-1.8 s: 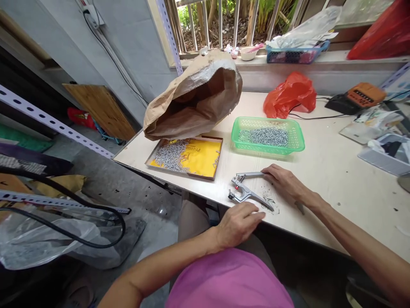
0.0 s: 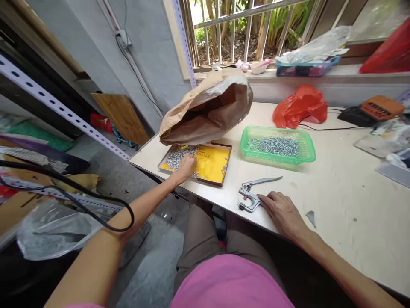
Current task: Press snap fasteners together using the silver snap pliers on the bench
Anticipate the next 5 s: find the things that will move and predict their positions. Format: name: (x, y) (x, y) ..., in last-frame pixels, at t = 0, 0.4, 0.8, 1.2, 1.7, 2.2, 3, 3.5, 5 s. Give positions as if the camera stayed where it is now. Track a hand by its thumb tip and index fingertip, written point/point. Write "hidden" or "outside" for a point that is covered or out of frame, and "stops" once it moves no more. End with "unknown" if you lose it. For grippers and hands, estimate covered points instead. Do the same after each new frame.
silver snap pliers: (253, 197) (254, 197) (254, 197) (255, 196) (256, 196) (256, 195) (268, 198) (256, 191) (253, 202)
left hand: (197, 163)/(198, 166) (245, 192)/(244, 194) (250, 197)/(246, 200) (249, 199)/(243, 202) (247, 199)/(241, 203) (249, 196)/(244, 198) (270, 202)/(265, 196) (270, 207)/(276, 202) (198, 165)/(197, 168)
right hand: (264, 203)/(258, 198) (264, 202)/(259, 197) (265, 201)/(259, 196) (266, 201)/(260, 196) (268, 205)/(267, 177) (269, 203)/(271, 191) (274, 201)/(276, 200) (275, 192)/(273, 189) (271, 169)/(269, 164)

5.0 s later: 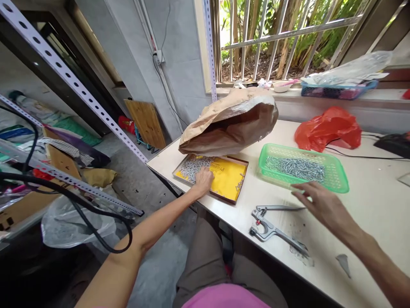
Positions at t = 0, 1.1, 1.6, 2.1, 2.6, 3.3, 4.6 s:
silver snap pliers: (270, 228) (269, 223) (270, 222) (271, 222) (285, 225) (287, 223) (268, 230)
left hand: (211, 176)/(210, 179) (260, 223)/(253, 226) (261, 226)/(255, 226) (260, 224)/(254, 227) (285, 235)/(292, 215) (284, 232)/(282, 222) (254, 210)/(257, 212)
right hand: (294, 193)/(291, 187) (281, 230)/(273, 224) (283, 236)/(286, 204) (284, 234)/(288, 211) (287, 236)/(288, 215) (294, 232)/(294, 227) (273, 181)/(271, 178)

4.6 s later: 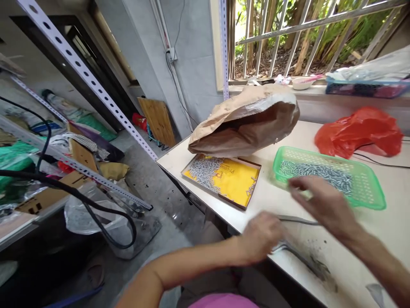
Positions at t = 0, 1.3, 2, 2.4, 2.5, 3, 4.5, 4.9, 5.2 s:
silver snap pliers: (282, 242) (279, 235) (280, 233) (280, 234) (280, 234) (277, 233) (298, 237) (276, 229) (269, 234)
left hand: (267, 219)/(270, 220) (226, 187)/(226, 190) (271, 232)/(262, 234) (273, 237)/(263, 237) (272, 236)/(263, 237) (274, 239)/(262, 236) (297, 249)/(300, 239) (311, 281)/(309, 273) (312, 291)/(310, 272)
right hand: (292, 190)/(289, 185) (301, 254)/(294, 248) (303, 251)/(295, 247) (302, 252)/(296, 240) (301, 253)/(302, 227) (299, 251)/(300, 218) (308, 255)/(311, 242) (311, 226)/(313, 228) (274, 228)/(270, 229)

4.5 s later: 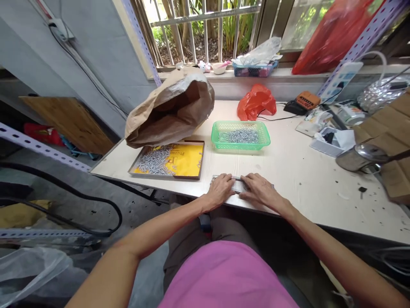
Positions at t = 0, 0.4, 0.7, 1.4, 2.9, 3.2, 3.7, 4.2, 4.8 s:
silver snap pliers: (236, 185) (223, 187) (219, 192) (223, 194) (223, 191) (224, 192) (224, 190) (235, 187) (225, 184)
left hand: (235, 192)/(236, 185) (244, 206)/(243, 202) (246, 211)/(244, 202) (173, 169)/(174, 174) (213, 194)/(210, 198) (213, 193)/(210, 198) (214, 191)/(212, 193) (234, 194)/(234, 181) (237, 195)/(240, 189)
right hand: (241, 192)/(242, 184) (240, 174)/(242, 175) (219, 185)/(217, 188) (237, 130)/(237, 126) (236, 198)/(235, 188) (235, 198)/(236, 173) (237, 194)/(237, 182) (240, 192)/(240, 184) (241, 179)/(240, 176)

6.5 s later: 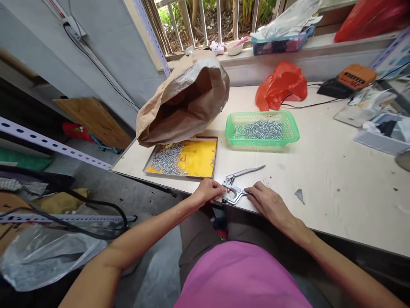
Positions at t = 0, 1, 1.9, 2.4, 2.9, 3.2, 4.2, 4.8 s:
silver snap pliers: (237, 190) (238, 190) (249, 187) (249, 183) (237, 185) (234, 190) (240, 191) (240, 191)
left hand: (229, 189)/(224, 196) (233, 195)/(223, 198) (247, 196)/(251, 178) (249, 186)/(247, 181) (267, 211)/(267, 199) (269, 219)/(266, 199) (178, 161)/(178, 164) (178, 161)/(179, 163)
right hand: (250, 194)/(245, 191) (250, 198)/(248, 170) (255, 198)/(250, 176) (257, 184)/(258, 187) (258, 166)/(258, 167) (228, 195)/(226, 198) unknown

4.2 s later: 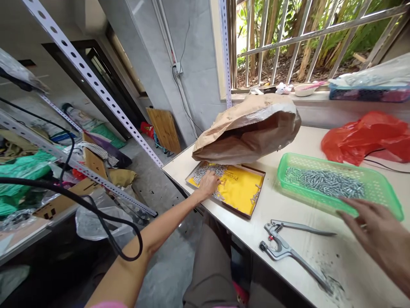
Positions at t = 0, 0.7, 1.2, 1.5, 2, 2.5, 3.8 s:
silver snap pliers: (284, 245) (284, 245) (285, 240) (284, 240) (286, 241) (283, 240) (307, 244)
left hand: (220, 180)/(218, 182) (220, 180)/(220, 182) (278, 237)/(272, 241) (277, 239)/(267, 243) (280, 246)/(267, 246) (282, 248)/(267, 247) (309, 260)/(310, 242)

